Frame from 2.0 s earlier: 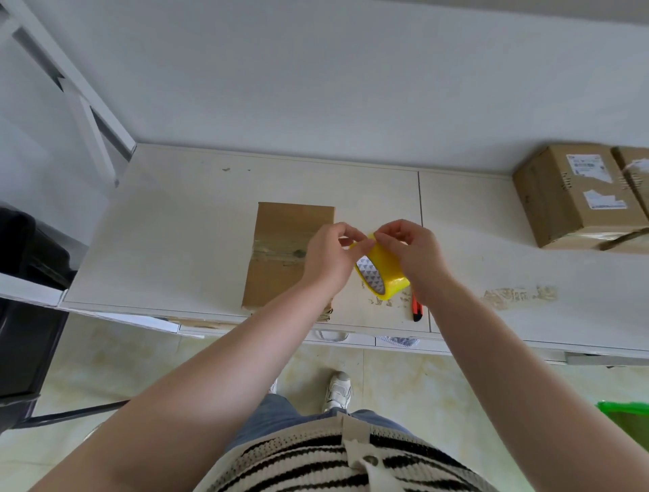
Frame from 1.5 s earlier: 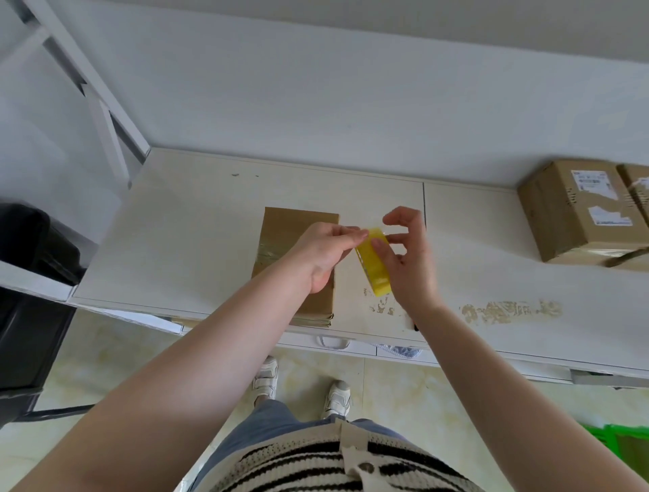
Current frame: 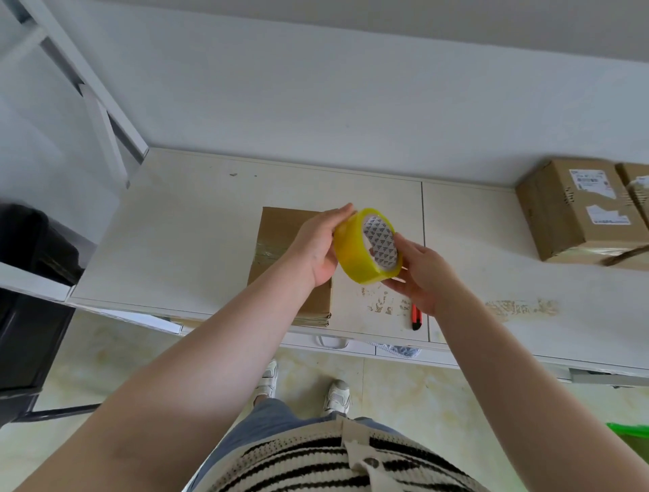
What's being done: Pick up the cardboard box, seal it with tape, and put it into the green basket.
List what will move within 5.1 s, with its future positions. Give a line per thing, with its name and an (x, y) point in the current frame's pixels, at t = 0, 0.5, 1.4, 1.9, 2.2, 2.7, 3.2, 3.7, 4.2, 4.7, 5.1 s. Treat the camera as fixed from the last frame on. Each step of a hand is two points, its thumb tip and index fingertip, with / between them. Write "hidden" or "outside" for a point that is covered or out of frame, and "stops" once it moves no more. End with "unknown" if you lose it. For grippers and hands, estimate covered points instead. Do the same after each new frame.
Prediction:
cardboard box with white labels: (287, 259) (287, 259) (264, 257) (265, 254) (268, 255) (264, 251) (273, 249) (271, 244) (274, 245) (262, 253) (198, 251)
yellow tape roll: (367, 246) (378, 280) stops
left hand: (355, 208)/(360, 217) (266, 217)/(258, 211) (293, 253)/(261, 236) (307, 241)/(283, 202) (311, 243)/(293, 202) (305, 234)/(282, 198) (291, 224)/(277, 208) (301, 228)/(276, 210) (320, 222)/(305, 184) (302, 216)/(263, 188) (251, 223)/(236, 218)
right hand: (394, 238)/(380, 244) (398, 267)/(391, 272) (320, 251)/(320, 264) (321, 250)/(323, 263) (320, 249)/(324, 263) (318, 234)/(322, 233) (306, 237)/(329, 236) (310, 233)/(314, 241) (327, 232)/(312, 239) (323, 231)/(309, 245) (270, 261)/(290, 230)

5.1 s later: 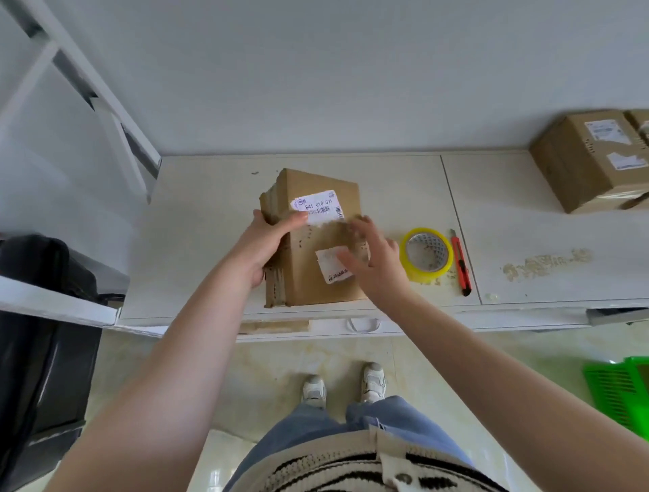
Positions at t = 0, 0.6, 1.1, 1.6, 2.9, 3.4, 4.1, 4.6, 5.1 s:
cardboard box with white labels: (312, 238) (483, 307) outside outside outside outside outside stops
left hand: (313, 212)/(284, 213) (478, 284)/(457, 265) outside outside outside outside outside outside outside
right hand: (339, 247)/(349, 215) (506, 312)/(495, 303) outside outside outside outside outside stops

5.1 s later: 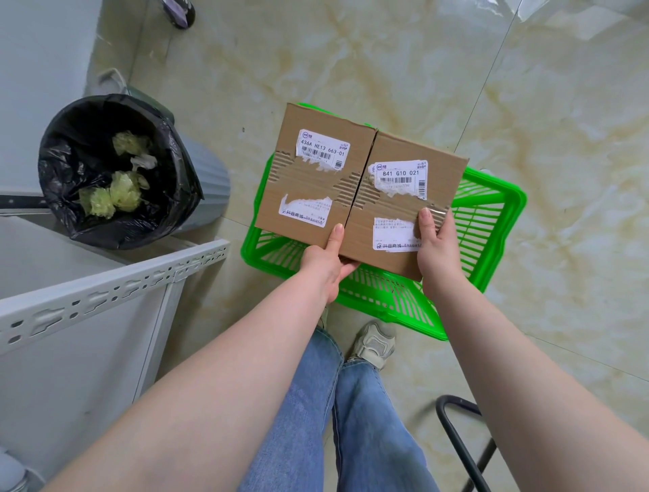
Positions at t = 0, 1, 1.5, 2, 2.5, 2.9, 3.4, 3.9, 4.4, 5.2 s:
cardboard box with white labels: (403, 205) (398, 221) (398, 221) (398, 221) hidden hidden hidden hidden hidden hidden
left hand: (341, 224)/(337, 242) (328, 261)/(328, 280) outside unknown
right hand: (423, 209)/(435, 199) (424, 217)/(441, 208) outside unknown

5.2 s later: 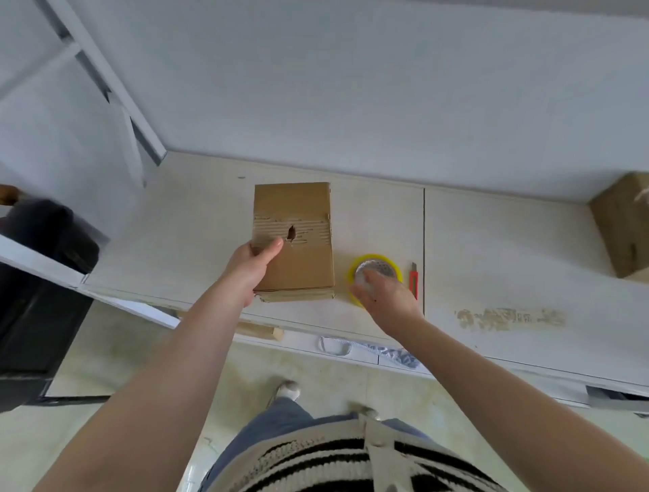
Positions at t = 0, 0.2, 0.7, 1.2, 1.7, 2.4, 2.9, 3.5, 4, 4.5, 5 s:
cardboard box with torn labels and a hole: (294, 240) (280, 252) (307, 260) stops
yellow tape roll: (374, 278) (376, 279) (360, 244) (336, 254) (364, 247) (347, 246) (353, 251) (383, 263) (384, 263) (382, 261) (397, 281)
left hand: (282, 230)/(272, 236) (269, 243)/(264, 245) (296, 233)/(279, 217) (305, 233)/(308, 228) (291, 213)/(283, 220) (281, 217)/(280, 225) (265, 219)/(254, 229) (283, 244)/(275, 253) (280, 245)/(274, 257) (288, 240)/(282, 258) (287, 241)/(279, 261)
right hand: (354, 283)/(363, 276) (353, 298)/(359, 283) (361, 246)/(351, 238) (340, 265)/(330, 258) (344, 221)/(363, 234) (311, 224)/(340, 237) (329, 223)/(353, 243) (343, 230)/(368, 244) (344, 229)/(368, 242) (344, 226)/(375, 243) (357, 256)/(387, 268)

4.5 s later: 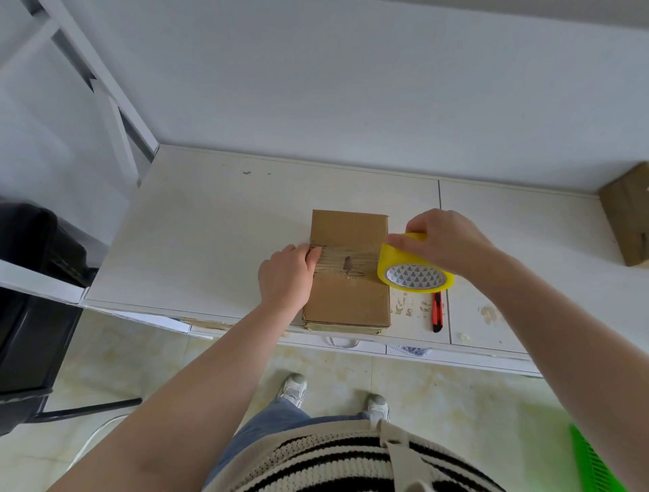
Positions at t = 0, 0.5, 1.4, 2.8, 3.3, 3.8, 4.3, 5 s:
yellow tape roll: (415, 264) (427, 281) (424, 282) (424, 277) (427, 277) (425, 281) (425, 283) (419, 285)
red utility knife: (437, 309) (437, 309) (437, 309) (437, 309) (437, 309) (437, 309) (437, 309) (471, 284)
left hand: (313, 244)/(305, 262) (312, 245)/(304, 266) (362, 247)/(344, 208) (389, 241)/(378, 204) (386, 248)/(362, 202) (384, 260)/(360, 203) (387, 256)/(359, 206) (377, 256)/(350, 213)
right hand: (382, 232)/(413, 248) (388, 259)/(418, 270) (380, 263)/(405, 255) (387, 266)/(411, 273) (392, 262)/(416, 272) (391, 262)/(409, 271) (405, 249)/(418, 257) (466, 288)/(463, 285)

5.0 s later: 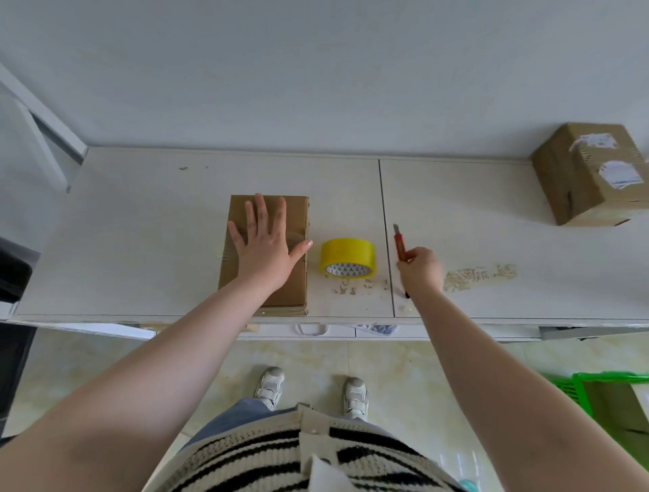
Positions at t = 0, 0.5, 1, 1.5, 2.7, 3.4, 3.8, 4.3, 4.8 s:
yellow tape roll: (348, 258) (348, 258) (348, 258) (348, 258) (348, 258) (348, 258) (343, 259) (358, 281) (338, 264)
red utility knife: (402, 256) (331, 265) (338, 262) (338, 263) (341, 257) (390, 265) (386, 269) (386, 269) hidden
left hand: (308, 238)/(278, 198) (303, 238)/(273, 198) (306, 234)/(273, 195) (307, 234)/(274, 196) (304, 237)/(273, 196) (304, 240)/(274, 196) (304, 239)/(274, 196) (303, 239)/(275, 194) (328, 224)/(322, 228)
right hand: (404, 261)/(402, 259) (324, 251)/(332, 263) (327, 243)/(349, 258) (325, 242)/(347, 260) (336, 240)/(345, 256) (392, 239)/(394, 231) (325, 253)/(319, 250) (349, 260)/(350, 259) (341, 232)/(334, 229)

